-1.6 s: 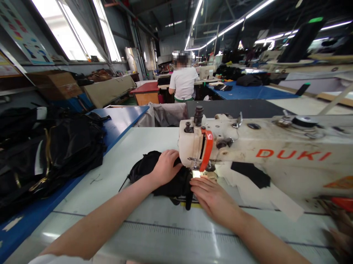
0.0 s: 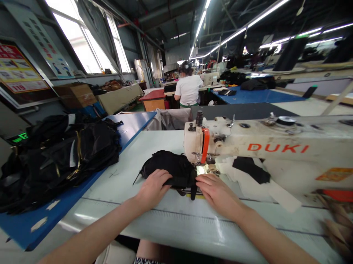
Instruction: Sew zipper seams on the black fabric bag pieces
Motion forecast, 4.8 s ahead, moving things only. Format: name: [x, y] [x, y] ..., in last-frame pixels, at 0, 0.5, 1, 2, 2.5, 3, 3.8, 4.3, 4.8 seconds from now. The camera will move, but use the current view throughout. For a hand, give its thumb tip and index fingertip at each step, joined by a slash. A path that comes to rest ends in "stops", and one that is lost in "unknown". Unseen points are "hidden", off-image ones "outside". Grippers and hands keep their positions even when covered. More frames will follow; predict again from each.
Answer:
left hand: [171, 184]/[175, 180] [173, 178]/[181, 174] [184, 188]/[190, 176] [191, 175]/[188, 177] [194, 183]/[198, 181] [196, 178]/[196, 180] [195, 179]/[196, 179] [194, 180]/[195, 179] [189, 181]/[197, 178]
right hand: [201, 188]/[195, 189] [204, 189]/[194, 188] [204, 189]/[192, 185] [205, 191]/[194, 187] [205, 191]/[196, 189] [204, 191]/[198, 192] [205, 190]/[198, 192] [205, 187]/[198, 189] [201, 182]/[196, 181]

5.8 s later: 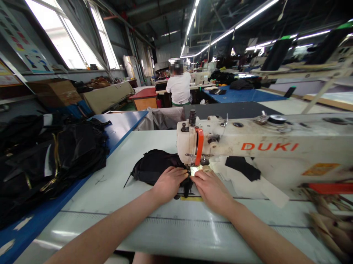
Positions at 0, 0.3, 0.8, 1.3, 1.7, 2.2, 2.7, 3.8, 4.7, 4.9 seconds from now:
black fabric bag piece: [159, 168] [159, 167] [159, 167] [159, 167] [159, 168] [159, 168] [159, 168] [157, 170] [143, 227] outside
left hand: [182, 179]/[190, 175] [185, 181]/[191, 179] [185, 181]/[190, 182] [184, 182]/[190, 181] [184, 183]/[191, 182] [181, 183]/[189, 182] [181, 183]/[189, 182] [177, 185]/[186, 185] [112, 186]/[113, 184] [94, 237]/[95, 225]

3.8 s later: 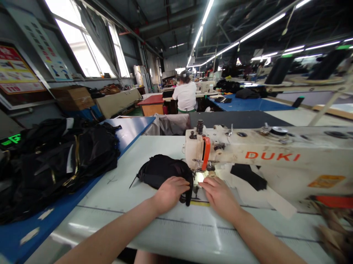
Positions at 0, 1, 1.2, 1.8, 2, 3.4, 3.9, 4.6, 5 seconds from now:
black fabric bag piece: [164, 172] [153, 223] outside outside outside outside outside [161, 260] [158, 258]
left hand: [183, 188]/[191, 188] [127, 183]/[127, 182] [121, 221]/[120, 212] outside outside/[166, 262] outside unknown

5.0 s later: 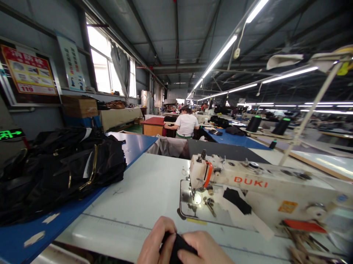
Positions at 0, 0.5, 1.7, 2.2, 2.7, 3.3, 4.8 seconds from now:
black fabric bag piece: [176, 249] [158, 245] [158, 214] [160, 212] [163, 212] [168, 202] [171, 198]
left hand: [172, 233]/[174, 239] [159, 206]/[164, 208] [187, 204]/[187, 207] [188, 202]/[189, 203] [189, 202]/[186, 201] [190, 194]/[190, 193] [176, 192]/[176, 186]
right hand: [184, 257]/[188, 260] [157, 228]/[157, 233] [192, 220]/[188, 217] [190, 215]/[188, 217] [194, 217]/[191, 218] [197, 208]/[194, 209] [198, 209]/[194, 210]

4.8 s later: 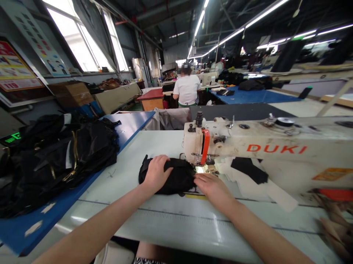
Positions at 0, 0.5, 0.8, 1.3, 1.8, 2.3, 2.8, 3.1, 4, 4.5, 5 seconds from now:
left hand: [173, 169]/[172, 163] [175, 167]/[173, 162] [179, 157]/[177, 156] [186, 166]/[188, 163] [184, 167]/[187, 169] [188, 176]/[191, 175] [192, 179]/[192, 178] [192, 177]/[189, 178] [193, 177]/[189, 179] [192, 178]/[189, 179] [194, 186]/[191, 186]
right hand: [200, 184]/[195, 185] [199, 183]/[195, 185] [195, 182]/[193, 183] [196, 181]/[193, 182] [199, 182]/[194, 184] [198, 187]/[192, 186] [197, 189]/[191, 187] [198, 190]/[191, 187] [198, 192]/[191, 189] [201, 196]/[190, 191] [204, 201]/[189, 193]

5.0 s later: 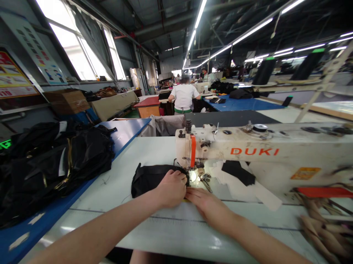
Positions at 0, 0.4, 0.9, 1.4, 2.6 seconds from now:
left hand: [186, 190]/[183, 190] [187, 189]/[188, 183] [187, 189]/[189, 181] [186, 188]/[189, 179] [187, 182]/[189, 176]
right hand: [195, 204]/[181, 197] [194, 184]/[189, 183] [193, 182]/[188, 181] [194, 185]/[190, 184] [194, 185]/[192, 187]

